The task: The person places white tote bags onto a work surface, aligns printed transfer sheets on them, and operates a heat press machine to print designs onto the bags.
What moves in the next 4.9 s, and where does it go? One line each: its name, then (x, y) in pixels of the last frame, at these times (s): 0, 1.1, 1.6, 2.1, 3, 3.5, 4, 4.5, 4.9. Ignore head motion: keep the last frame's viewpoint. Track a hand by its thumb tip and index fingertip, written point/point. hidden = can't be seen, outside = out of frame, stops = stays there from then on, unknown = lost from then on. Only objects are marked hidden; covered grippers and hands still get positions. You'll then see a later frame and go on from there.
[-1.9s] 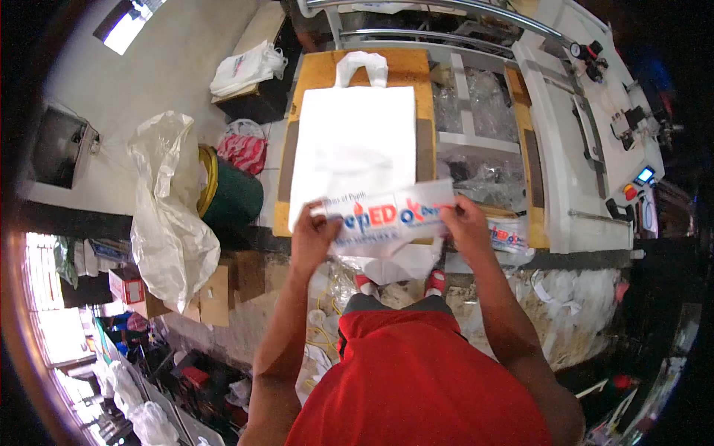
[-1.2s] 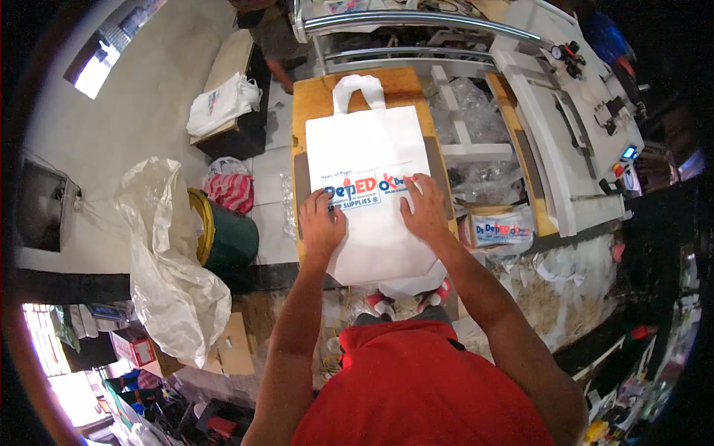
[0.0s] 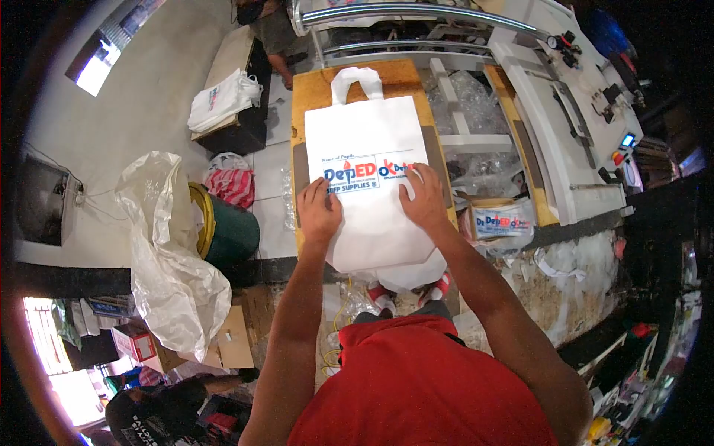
white tote bag: (369, 182) (371, 181) (371, 180) (373, 180) (347, 184) (376, 258) stops
sliding heat press head: (563, 123) (563, 123) (563, 123) (569, 125) (449, 139) (371, 144) (341, 137) stops
white tote bag: hidden hidden hidden hidden (572, 162) (572, 162) (555, 157) (560, 187) (551, 343)
left hand: (331, 193)/(326, 179) (332, 194)/(326, 180) (304, 192)/(301, 179) (305, 191)/(301, 178) (301, 187)/(299, 179) (258, 288)/(255, 285) (385, 338)/(380, 336) (545, 227)/(528, 223) (524, 357)/(518, 338)
right hand: (403, 184)/(410, 168) (404, 185)/(410, 167) (540, 170)/(549, 162) (596, 170)/(605, 168) (464, 188)/(475, 190) (400, 217)/(397, 192) (596, 185)/(602, 187) (571, 233)/(563, 233) (554, 291)/(550, 294)

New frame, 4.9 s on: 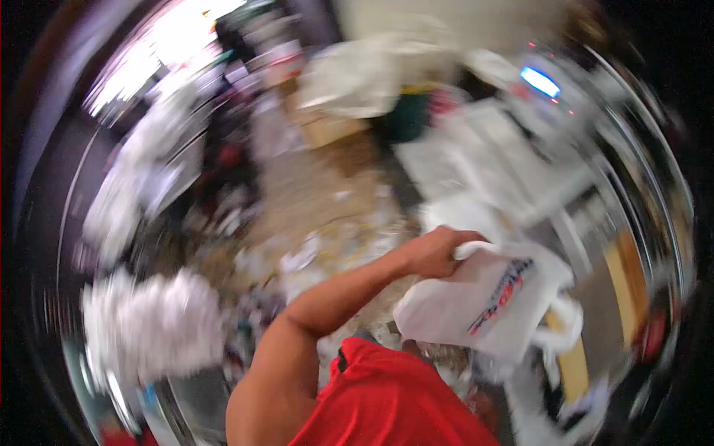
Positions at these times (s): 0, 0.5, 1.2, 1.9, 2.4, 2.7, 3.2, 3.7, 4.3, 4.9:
white tote bag: (485, 299) (73, 291) (83, 344) hidden hidden hidden hidden hidden hidden hidden
white tote bag: hidden hidden hidden (465, 239) (465, 239) (458, 242) (464, 246) (447, 388) (668, 303) (602, 335)
left hand: (467, 262)/(485, 240) (55, 313)/(58, 304) (87, 331)/(89, 336) (319, 368)/(321, 361) (306, 390)/(302, 388) (304, 416)/(300, 417) (318, 390)/(315, 388) (424, 344)/(433, 325) (630, 285)/(634, 277) (575, 315)/(584, 305)
right hand: (479, 384)/(471, 387) (422, 341)/(426, 345) (420, 342)/(423, 346) (447, 396)/(446, 398) (467, 270)/(478, 278) (461, 267)/(470, 273) (469, 282)/(472, 281) (483, 404)/(497, 395) (641, 377)/(645, 374) (587, 383)/(593, 379)

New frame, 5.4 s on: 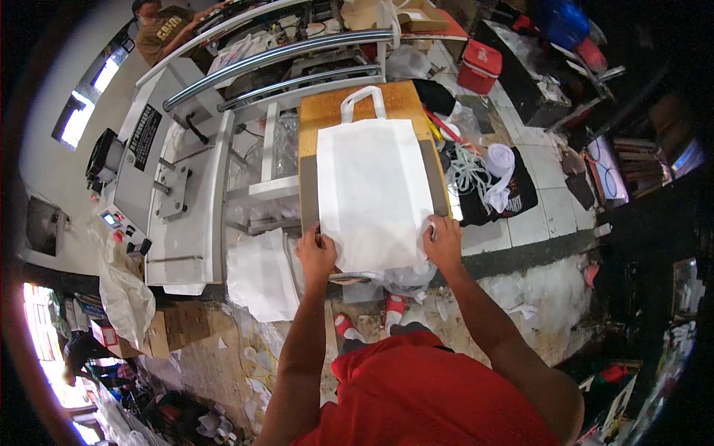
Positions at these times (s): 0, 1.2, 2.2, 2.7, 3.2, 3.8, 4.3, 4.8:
left hand: (324, 235)/(317, 223) (312, 413)/(308, 411) (324, 218)/(318, 202) (345, 216)/(337, 196) (345, 216)/(336, 196) (343, 216)/(334, 196) (337, 217)/(327, 200) (148, 254)/(139, 248)
right hand: (431, 227)/(432, 215) (381, 259)/(389, 251) (418, 175)/(427, 166) (407, 209)/(411, 190) (406, 208)/(412, 188) (407, 208)/(412, 188) (406, 208)/(413, 187) (405, 206)/(415, 182)

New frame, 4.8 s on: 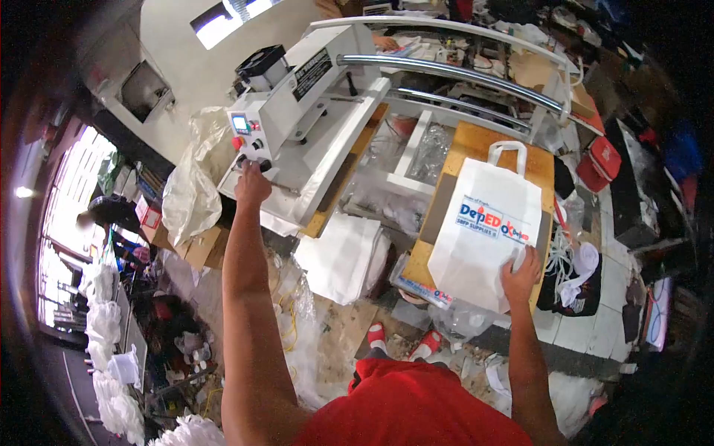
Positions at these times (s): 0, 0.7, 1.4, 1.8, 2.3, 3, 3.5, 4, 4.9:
white tote bag: (272, 223) (272, 223) (272, 223) (272, 223) (307, 179) (240, 331) (244, 399) outside outside
DepED logo transfer sheet: hidden (291, 168) (291, 168) (291, 168) (305, 172) (230, 325) hidden hidden outside
sliding heat press head: (296, 128) (374, 154) (487, 198) (500, 195) (501, 213) stops
left hand: (262, 174)/(254, 163) (352, 197)/(349, 187) (411, 258)/(419, 245) (262, 213)/(259, 208) (263, 189)/(260, 187) (204, 336)/(199, 307) unknown
right hand: (513, 259)/(530, 244) (514, 261)/(533, 245) (455, 256)/(474, 236) (493, 243)/(505, 244) (503, 244)/(513, 251) (503, 226)/(517, 225) unknown

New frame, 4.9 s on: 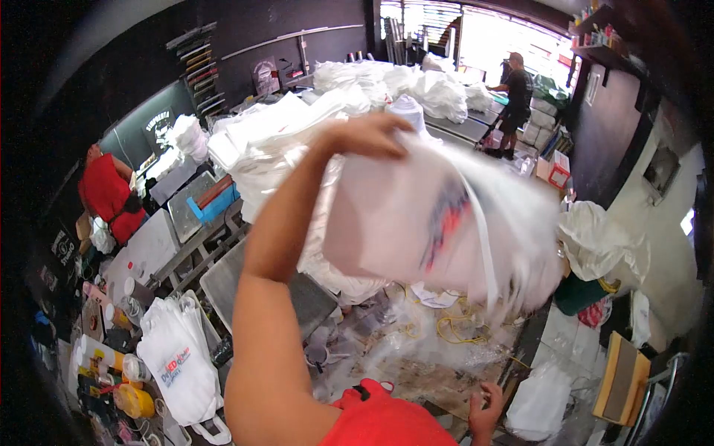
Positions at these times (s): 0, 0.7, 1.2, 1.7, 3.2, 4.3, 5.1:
white tote bag: (441, 223) (290, 121) (311, 143) hidden hidden hidden hidden
white tote bag: (539, 401) (539, 401) (539, 401) (539, 401) (540, 420) hidden (615, 383)
left hand: (401, 155)/(409, 134) (266, 122)/(261, 124) (281, 178)/(270, 168) (402, 405)/(396, 407) (524, 354)/(526, 352) (672, 320)/(680, 316) (621, 347)/(626, 347)
right hand: (477, 390)/(485, 383) (476, 433)/(478, 435) outside outside (538, 431)/(535, 434) unknown

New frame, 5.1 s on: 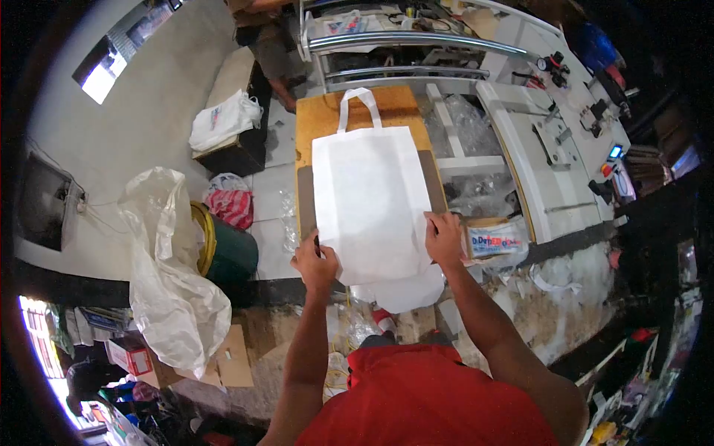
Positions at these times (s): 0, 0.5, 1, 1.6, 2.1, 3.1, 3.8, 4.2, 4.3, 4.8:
DepED logo transfer sheet: (495, 240) (495, 240) (494, 240) (497, 233) (415, 221) (371, 191) stops
left hand: (322, 247)/(315, 230) (316, 252)/(313, 239) (340, 394)/(336, 394) (441, 325)/(436, 316) (375, 224)/(372, 215) (335, 220)/(332, 206) (335, 220)/(333, 206) (334, 220)/(331, 205) (334, 220)/(331, 205) (322, 219)/(316, 203)
right hand: (430, 221)/(428, 212) (444, 221)/(445, 210) (488, 248)/(490, 240) (492, 242)/(491, 240) (468, 217)/(473, 198) (406, 213)/(411, 193) (406, 213)/(412, 192) (406, 213)/(412, 192) (407, 213)/(412, 193) (495, 197)/(501, 184)

